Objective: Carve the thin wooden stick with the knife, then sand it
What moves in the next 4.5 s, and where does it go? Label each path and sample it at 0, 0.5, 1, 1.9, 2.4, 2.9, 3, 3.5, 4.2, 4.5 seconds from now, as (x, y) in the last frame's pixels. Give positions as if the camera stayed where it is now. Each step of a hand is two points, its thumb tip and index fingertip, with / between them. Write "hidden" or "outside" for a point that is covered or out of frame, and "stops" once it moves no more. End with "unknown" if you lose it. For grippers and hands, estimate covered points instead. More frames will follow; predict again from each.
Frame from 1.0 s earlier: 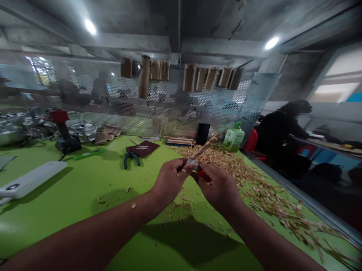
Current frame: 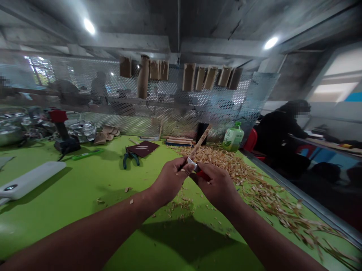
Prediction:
red utility knife: (199, 171) (199, 171) (200, 172) (205, 167) (203, 161) (202, 161) stops
right hand: (194, 174)/(196, 177) (194, 174)/(195, 175) (196, 173)/(195, 173) (200, 168)/(201, 165) (200, 163)/(202, 169) (200, 164)/(206, 174) (199, 164)/(206, 174) (198, 162)/(203, 177) (200, 164)/(204, 172) (197, 165)/(204, 176)

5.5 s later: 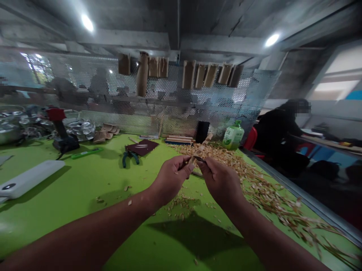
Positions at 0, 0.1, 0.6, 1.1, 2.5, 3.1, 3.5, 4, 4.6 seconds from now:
left hand: (197, 165)/(200, 161) (197, 165)/(200, 162) (195, 164)/(197, 169) (194, 163)/(197, 164) (193, 164)/(197, 152) (196, 163)/(198, 156) (197, 163)/(198, 166) (197, 163)/(199, 157) (196, 162)/(200, 165)
right hand: (199, 163)/(205, 173) (199, 163)/(205, 173) (195, 163)/(203, 177) (198, 163)/(204, 174) (195, 167)/(199, 171) stops

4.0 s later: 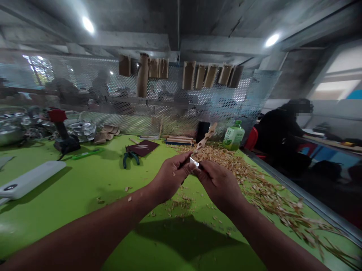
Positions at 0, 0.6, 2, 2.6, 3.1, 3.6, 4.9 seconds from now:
left hand: (197, 163)/(200, 157) (197, 162)/(200, 165) (197, 163)/(198, 167) (196, 163)/(197, 169) (196, 163)/(196, 170) (195, 163)/(197, 169) (197, 162)/(197, 166)

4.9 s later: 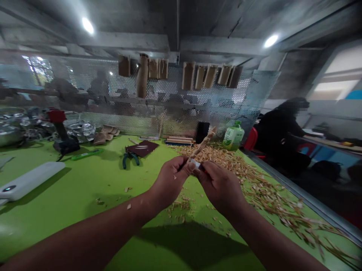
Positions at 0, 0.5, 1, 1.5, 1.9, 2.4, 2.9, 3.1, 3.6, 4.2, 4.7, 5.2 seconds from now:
thin carved wooden stick: (199, 148) (199, 148) (199, 148) (200, 150) (200, 151) (200, 148) (201, 150) (198, 148) (194, 146) (190, 144) (181, 139) (177, 146)
red utility knife: (198, 166) (198, 166) (196, 167) (197, 166) (197, 166) (197, 168) (198, 166) (199, 164) (203, 158) (209, 167) (203, 168) (199, 162)
left hand: (196, 162)/(197, 167) (195, 162)/(196, 169) (195, 164)/(196, 169) (195, 163)/(195, 171) (195, 163)/(196, 171) (195, 164)/(198, 164) (195, 163)/(196, 171) (195, 163)/(195, 170) (189, 159)/(191, 161) (188, 158)/(188, 158) (183, 152)/(185, 150) (176, 160)/(178, 161)
right hand: (195, 170)/(201, 177) (194, 170)/(200, 178) (193, 170)/(200, 179) (194, 170)/(201, 179) (194, 170)/(200, 178) (192, 170)/(200, 180) (194, 170)/(201, 178) (196, 168)/(202, 176) (201, 163)/(201, 165) (198, 165)/(197, 165) (193, 165)/(197, 170) (193, 165)/(195, 169)

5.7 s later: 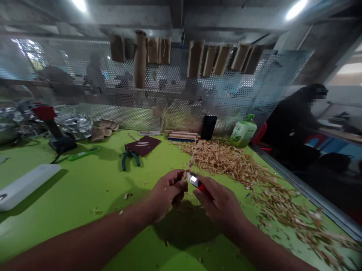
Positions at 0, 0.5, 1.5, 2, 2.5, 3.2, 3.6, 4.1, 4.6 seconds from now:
thin carved wooden stick: (192, 160) (198, 162) stops
red utility knife: (199, 184) (199, 191) stops
left hand: (189, 181)/(192, 179) (191, 189)/(198, 179) (192, 186)/(197, 186) (192, 186)/(195, 186) (192, 186)/(195, 188) (192, 186)/(197, 186) (192, 185)/(191, 196) (192, 185)/(195, 189) (192, 186)/(195, 189)
right hand: (196, 190)/(192, 182) (196, 195)/(194, 191) (197, 198)/(194, 194) (196, 198)/(194, 195) (196, 199)/(194, 195) (196, 199)/(193, 194) (197, 198)/(195, 194) (195, 199)/(193, 197) (196, 199)/(194, 197)

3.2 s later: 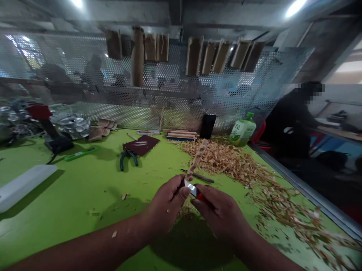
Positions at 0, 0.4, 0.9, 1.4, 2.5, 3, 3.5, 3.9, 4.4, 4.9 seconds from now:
thin carved wooden stick: (195, 163) (198, 165) (195, 163) (196, 163) (196, 165) (198, 165) (199, 167) (194, 163) (194, 164) (187, 158)
red utility knife: (199, 194) (199, 193) (198, 194) (198, 194) (198, 194) (198, 194) (199, 194) (199, 194) (200, 190) (202, 183)
left hand: (191, 186)/(196, 187) (191, 186)/(190, 196) (191, 186)/(194, 189) (190, 186)/(194, 190) (190, 185)/(192, 193) (191, 186)/(193, 194) (190, 185)/(191, 195) (192, 187)/(196, 188) (189, 183)/(191, 190) (183, 179)/(186, 179)
right hand: (195, 199)/(192, 195) (196, 198)/(194, 194) (194, 199)/(192, 198) (195, 199)/(193, 197) (195, 199)/(194, 196) (194, 199)/(196, 202) (197, 198)/(194, 191) (195, 198)/(193, 198) (199, 195)/(195, 184) (198, 187)/(198, 184)

